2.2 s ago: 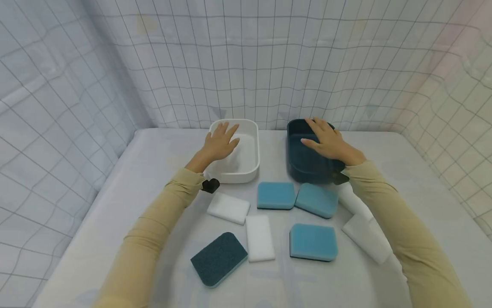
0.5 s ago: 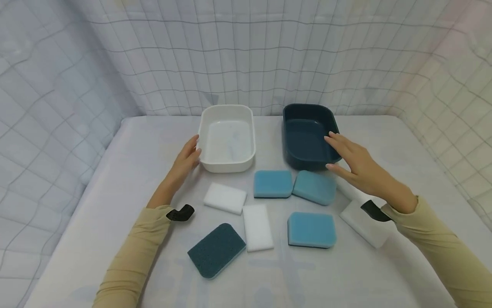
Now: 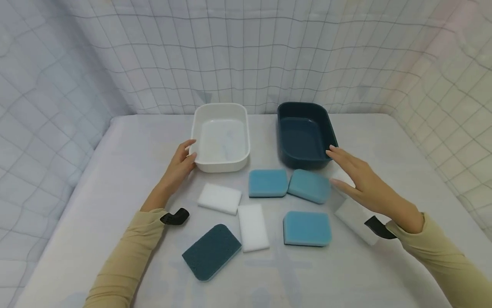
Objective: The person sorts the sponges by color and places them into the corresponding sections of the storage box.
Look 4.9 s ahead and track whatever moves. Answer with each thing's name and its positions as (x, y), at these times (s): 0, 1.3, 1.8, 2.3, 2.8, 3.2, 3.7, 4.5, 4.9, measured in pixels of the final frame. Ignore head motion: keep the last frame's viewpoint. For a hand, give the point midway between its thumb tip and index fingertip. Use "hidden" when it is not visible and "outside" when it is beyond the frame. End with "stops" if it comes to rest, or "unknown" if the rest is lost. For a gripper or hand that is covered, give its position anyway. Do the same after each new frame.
blue sponge with dark scouring pad: (307, 228) (307, 228) (304, 229) (304, 229) (303, 219) (296, 211) (287, 194) (267, 163) (255, 151)
right hand: (321, 167) (293, 229) (292, 233) (292, 232) (291, 223) (285, 214) (275, 197) (256, 166) (244, 153)

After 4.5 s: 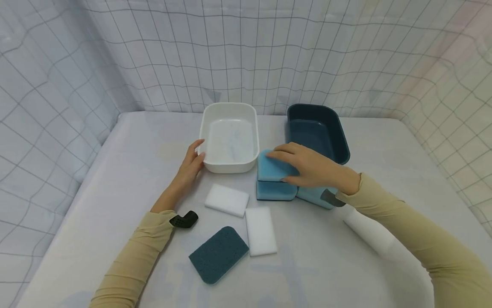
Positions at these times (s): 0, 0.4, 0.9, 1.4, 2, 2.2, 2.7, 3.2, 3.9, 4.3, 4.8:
blue sponge with dark scouring pad: (278, 166) (267, 153) (257, 144) (244, 137) (234, 134) (232, 135) (231, 142) stops
right hand: (267, 168) (255, 155) (247, 144) (233, 137) (223, 135) (223, 136) (227, 135) (233, 133) (235, 134) (234, 137) (227, 154)

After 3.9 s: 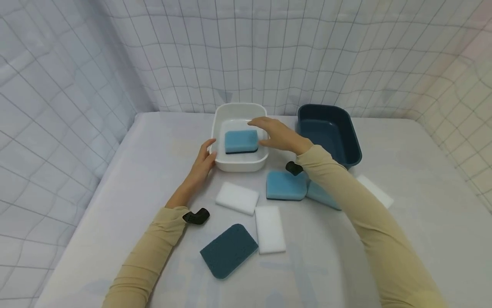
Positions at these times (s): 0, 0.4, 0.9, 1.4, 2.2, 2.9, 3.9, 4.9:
blue sponge with dark scouring pad: (229, 251) (229, 251) (229, 251) (229, 251) (229, 251) (227, 253) (225, 253) (239, 199)
right hand: (245, 134) (245, 136) (238, 153) (224, 184) (211, 244) (211, 267) (211, 268) (223, 207)

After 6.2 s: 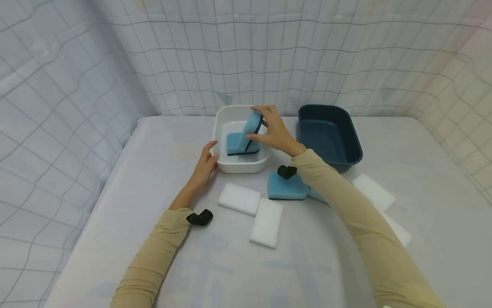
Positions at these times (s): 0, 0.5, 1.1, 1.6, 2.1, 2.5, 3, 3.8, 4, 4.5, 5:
blue sponge with dark scouring pad: (289, 187) (289, 187) (289, 187) (289, 187) (289, 187) (289, 187) (289, 187) (289, 187) (289, 187) (290, 186) (286, 177)
right hand: (241, 123) (242, 119) (240, 128) (241, 135) (250, 138) (260, 144) (270, 155) (276, 182) (278, 185) (280, 187) (277, 179)

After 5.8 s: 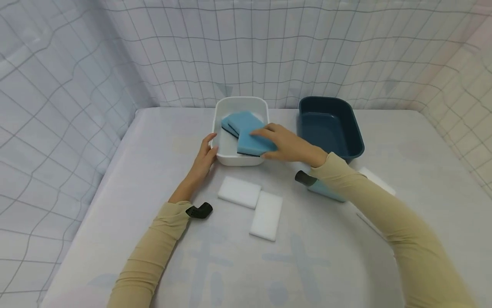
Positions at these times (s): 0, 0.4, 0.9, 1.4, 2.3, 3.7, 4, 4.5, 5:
blue sponge with dark scouring pad: (258, 142) (245, 137) (242, 147) stops
blue sponge with dark scouring pad: (327, 190) (327, 190) (327, 190) (327, 190) (327, 190) (327, 190) (327, 190) (355, 185) (353, 185)
right hand: (248, 147) (236, 141) (234, 141) (239, 139) (260, 143) (319, 171) (325, 178) (328, 182) (327, 184)

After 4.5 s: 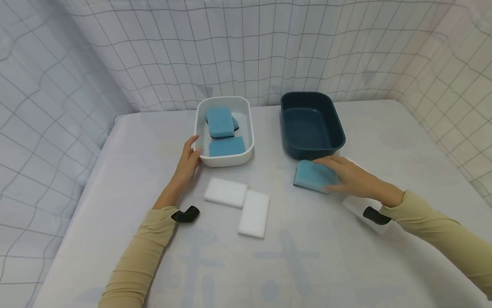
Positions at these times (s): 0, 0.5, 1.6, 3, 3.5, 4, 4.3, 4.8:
blue sponge with dark scouring pad: (315, 176) (315, 177) (283, 174) (223, 151) (221, 143) (224, 144) stops
right hand: (310, 176) (310, 178) (280, 178) (221, 153) (218, 144) (219, 145) (221, 146) (228, 139)

